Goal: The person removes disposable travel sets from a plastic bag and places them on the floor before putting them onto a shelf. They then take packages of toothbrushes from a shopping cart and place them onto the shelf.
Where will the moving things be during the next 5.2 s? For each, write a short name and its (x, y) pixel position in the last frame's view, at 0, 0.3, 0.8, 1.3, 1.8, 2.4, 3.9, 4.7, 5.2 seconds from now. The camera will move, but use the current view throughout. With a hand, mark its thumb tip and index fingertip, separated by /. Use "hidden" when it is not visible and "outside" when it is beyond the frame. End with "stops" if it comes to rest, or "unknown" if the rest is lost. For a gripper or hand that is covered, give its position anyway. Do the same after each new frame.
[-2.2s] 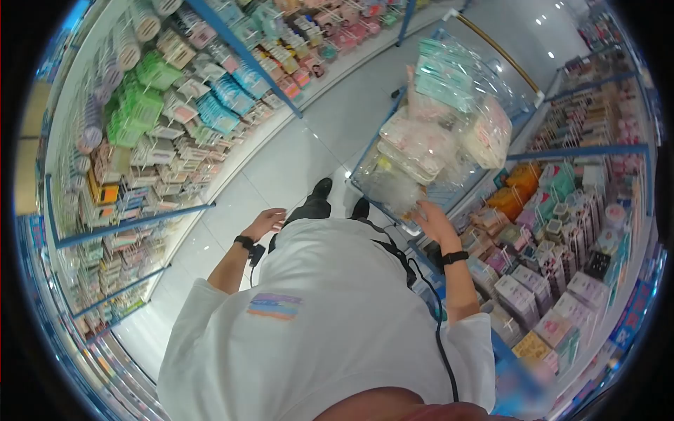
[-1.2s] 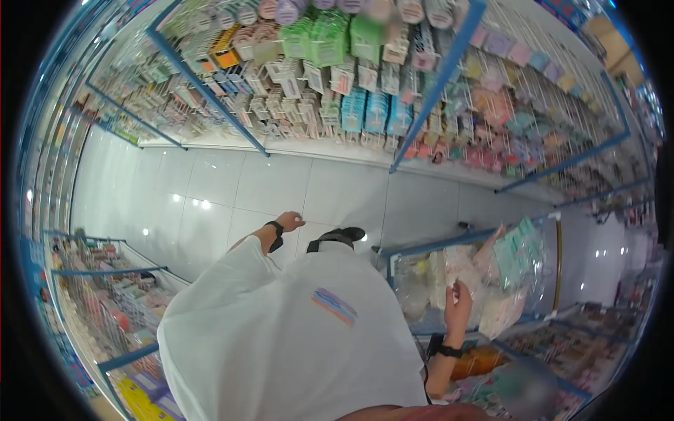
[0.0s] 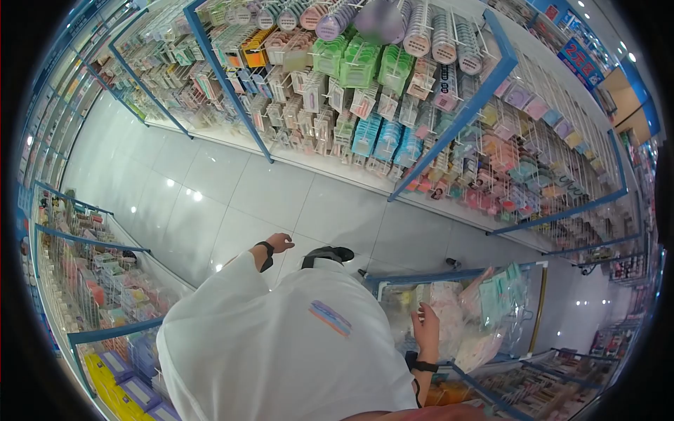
clear bag of teal packages: (502, 295) (502, 295) (502, 295) (502, 295) (502, 295) (502, 295) (502, 295) (493, 281) (492, 279)
bundle of pink and green toothbrush packs: (474, 295) (474, 295) (474, 295) (474, 295) (474, 295) (474, 295) (474, 295) (453, 284) (449, 281)
left hand: (294, 246)/(290, 242) (295, 245)/(291, 241) (295, 247)/(291, 243) (295, 248)/(291, 244) (297, 248)/(293, 244) (316, 243)/(314, 236) (320, 250)/(319, 240) (413, 275)/(407, 263) (420, 285)/(412, 280)
right hand: (414, 313)/(422, 304) (412, 312)/(420, 303) (409, 312)/(418, 303) (409, 312)/(418, 303) (411, 316)/(420, 307) (413, 322)/(422, 314) (436, 366)/(434, 366) (419, 356)/(412, 356) (421, 356)/(415, 357)

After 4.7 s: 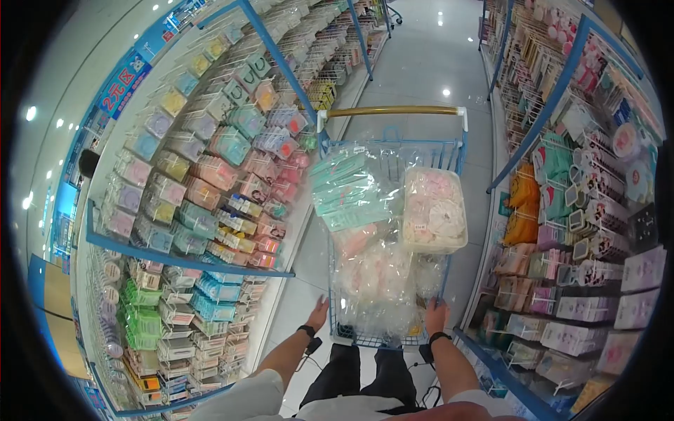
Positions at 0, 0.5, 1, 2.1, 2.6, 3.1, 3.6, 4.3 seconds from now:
blue wire shopping cart: (390, 234) (395, 226) (407, 196) (403, 121) (394, 94) (393, 81) (398, 72) (387, 57)
clear bag of teal packages: (348, 189) (353, 184) (365, 155) (376, 88) (373, 65) (374, 61) hidden hidden
bundle of pink and green toothbrush packs: (355, 238) (357, 236) (370, 204) (385, 127) (378, 97) hidden hidden hidden
boxy white pack with pink print: (434, 209) (438, 203) (446, 177) (439, 100) (428, 74) (424, 62) (425, 57) (426, 50)
crumpled clear plastic bag: (381, 318) (387, 308) (396, 282) (411, 196) (407, 153) (406, 134) (404, 120) (396, 103)
left hand: (326, 302)/(321, 299) (339, 294)/(338, 298) (347, 263)/(345, 265) (362, 177)/(359, 184) (367, 141)/(363, 149) (368, 124)/(364, 131) (369, 110)/(364, 119) (370, 101)/(363, 111)
right hand: (434, 297)/(436, 301) (438, 291)/(439, 296) (444, 261)/(445, 268) (445, 173)/(447, 180) (439, 130)/(442, 140) (437, 115)/(438, 124) (433, 103)/(435, 111) (410, 98)/(408, 95)

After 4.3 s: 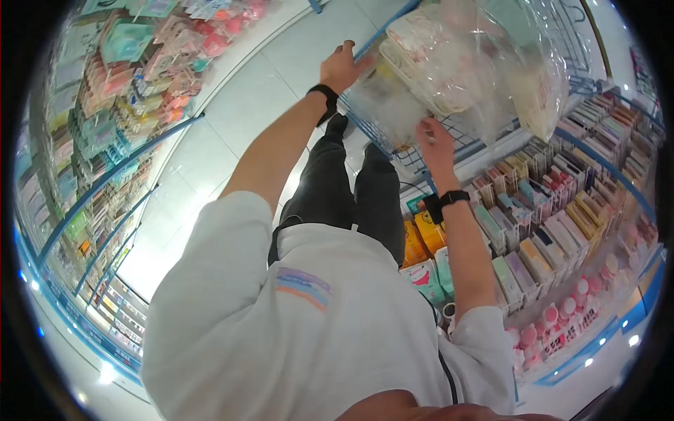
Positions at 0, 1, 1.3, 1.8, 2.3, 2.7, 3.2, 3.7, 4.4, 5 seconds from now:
blue wire shopping cart: (463, 68) (463, 68) (463, 68) (463, 68) (463, 68) (451, 79) (459, 56) stops
clear bag of teal packages: hidden (519, 26) (519, 26) (519, 26) (519, 26) (525, 39) outside stops
boxy white pack with pink print: (539, 89) (539, 89) (539, 89) (539, 89) (539, 89) (542, 96) (546, 93) (546, 93) (550, 93) (574, 116)
crumpled clear plastic bag: (395, 111) (393, 139) (289, 124) (273, 148) (287, 140) (289, 135) (391, 94) (383, 98) stops
left hand: (370, 59)/(350, 55) (391, 175)/(398, 114) (291, 132)/(275, 107) (279, 165)/(259, 144) (289, 161)/(268, 135) (294, 150)/(266, 122) (385, 133)/(382, 97) (375, 127)/(361, 111) (479, 129)/(501, 105) (473, 119)/(480, 101)
right hand: (418, 132)/(425, 120) (419, 148)/(420, 125) (411, 123)/(407, 120) (377, 111)/(378, 107) (431, 118)/(430, 117) (450, 127)/(446, 127) (478, 194)/(475, 183) (522, 213)/(522, 199) (561, 131)/(549, 123) (588, 155)/(578, 150)

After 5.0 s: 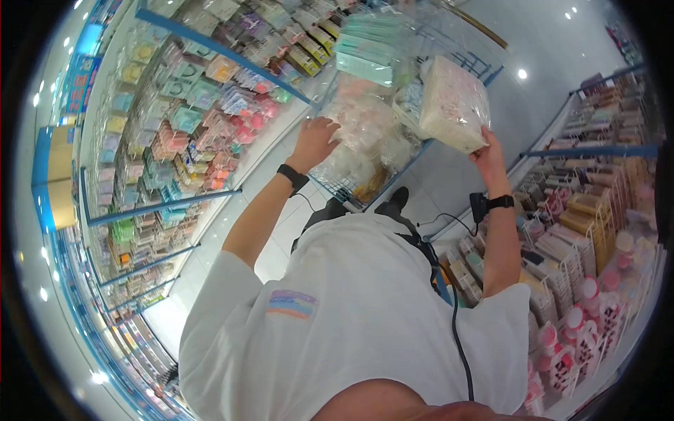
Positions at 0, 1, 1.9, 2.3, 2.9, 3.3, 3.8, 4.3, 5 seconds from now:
blue wire shopping cart: (392, 107) (374, 113) (348, 139) (320, 187) (285, 241) (259, 267) (237, 295) (219, 309) (206, 315)
clear bag of teal packages: (372, 48) (356, 48) (324, 82) (289, 137) (257, 216) (234, 259) (217, 293) (200, 310) (191, 316)
bundle of pink and green toothbrush packs: (356, 86) hidden hidden hidden hidden hidden (211, 295) (196, 309) (188, 316)
boxy white pack with pink print: (455, 103) (416, 101) (384, 132) (346, 190) (304, 272) (272, 304) (246, 328) (226, 338) (213, 340)
crumpled clear plastic bag: (345, 163) (339, 146) (334, 159) (306, 196) (279, 245) (253, 265) (231, 287) (213, 299) (199, 305)
left hand: (336, 139)/(338, 127) (235, 228)/(228, 222) (218, 287)/(217, 285) (195, 286)/(194, 281) (181, 287)/(181, 283) (179, 298)/(180, 294) (170, 306)/(170, 302) (170, 314)/(171, 311) (166, 323)/(167, 320)
right hand: (483, 125)/(475, 129) (350, 200)/(350, 188) (313, 217)/(321, 201) (287, 250)/(296, 241) (260, 275)/(262, 267) (239, 292)/(236, 282) (218, 307)/(216, 299) (203, 314)/(202, 306) (190, 319)/(189, 313)

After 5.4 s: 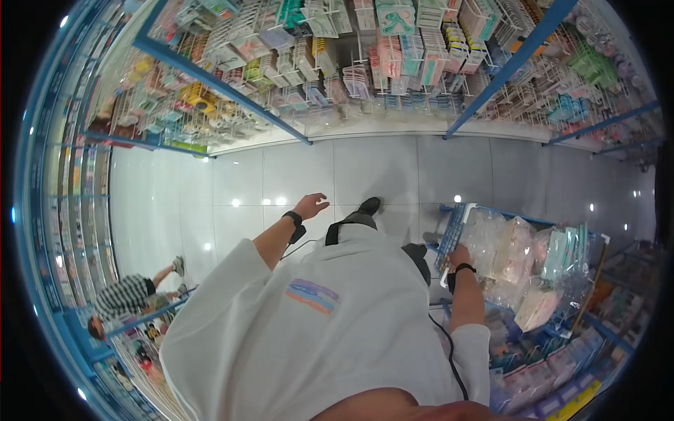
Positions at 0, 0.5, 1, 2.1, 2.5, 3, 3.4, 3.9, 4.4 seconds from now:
blue wire shopping cart: (518, 265) (506, 267) (502, 264) (510, 265) stops
boxy white pack with pink print: (537, 308) (524, 313) (529, 308) stops
crumpled clear plastic bag: (482, 235) (467, 234) (472, 235) (473, 241) stops
left hand: (329, 204)/(325, 199) (319, 199)/(317, 195) (364, 185)/(366, 179) (362, 186)/(367, 180) (353, 183)/(357, 177) (341, 180)/(344, 172) (341, 184)/(341, 177) (451, 224)/(456, 216) (532, 249)/(527, 233)
right hand: (449, 253)/(455, 249) (428, 255)/(437, 247) (427, 280)/(436, 276) (354, 335)/(369, 323) (373, 329)/(378, 323) (383, 316)/(384, 306) (392, 329)/(381, 327) (452, 334)/(457, 333) (565, 272)/(584, 277)

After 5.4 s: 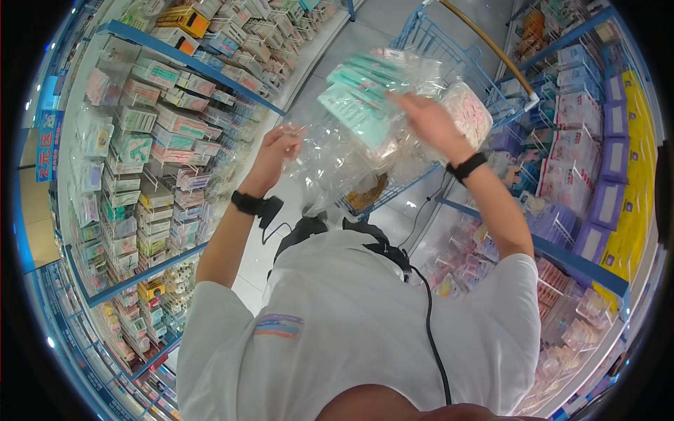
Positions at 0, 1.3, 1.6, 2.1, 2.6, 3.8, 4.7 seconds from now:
clear bag of teal packages: (363, 97) (334, 143) (331, 144) (331, 135) (328, 133) (325, 133) (344, 129)
bundle of pink and green toothbrush packs: (413, 69) (401, 76) (402, 76) (414, 65) (435, 59) (265, 195) (211, 215)
left hand: (295, 140)/(303, 134) (308, 188)/(290, 184) (308, 179)/(285, 166) (324, 186)/(314, 171) (307, 157)/(304, 148) (249, 218)/(252, 199) (204, 234)/(212, 229)
right hand: (413, 120)/(392, 96) (417, 65)/(433, 65) (417, 75)/(422, 75) (432, 55)/(437, 53) (458, 60)/(468, 51) (350, 174)/(345, 133) (376, 143)/(375, 136)

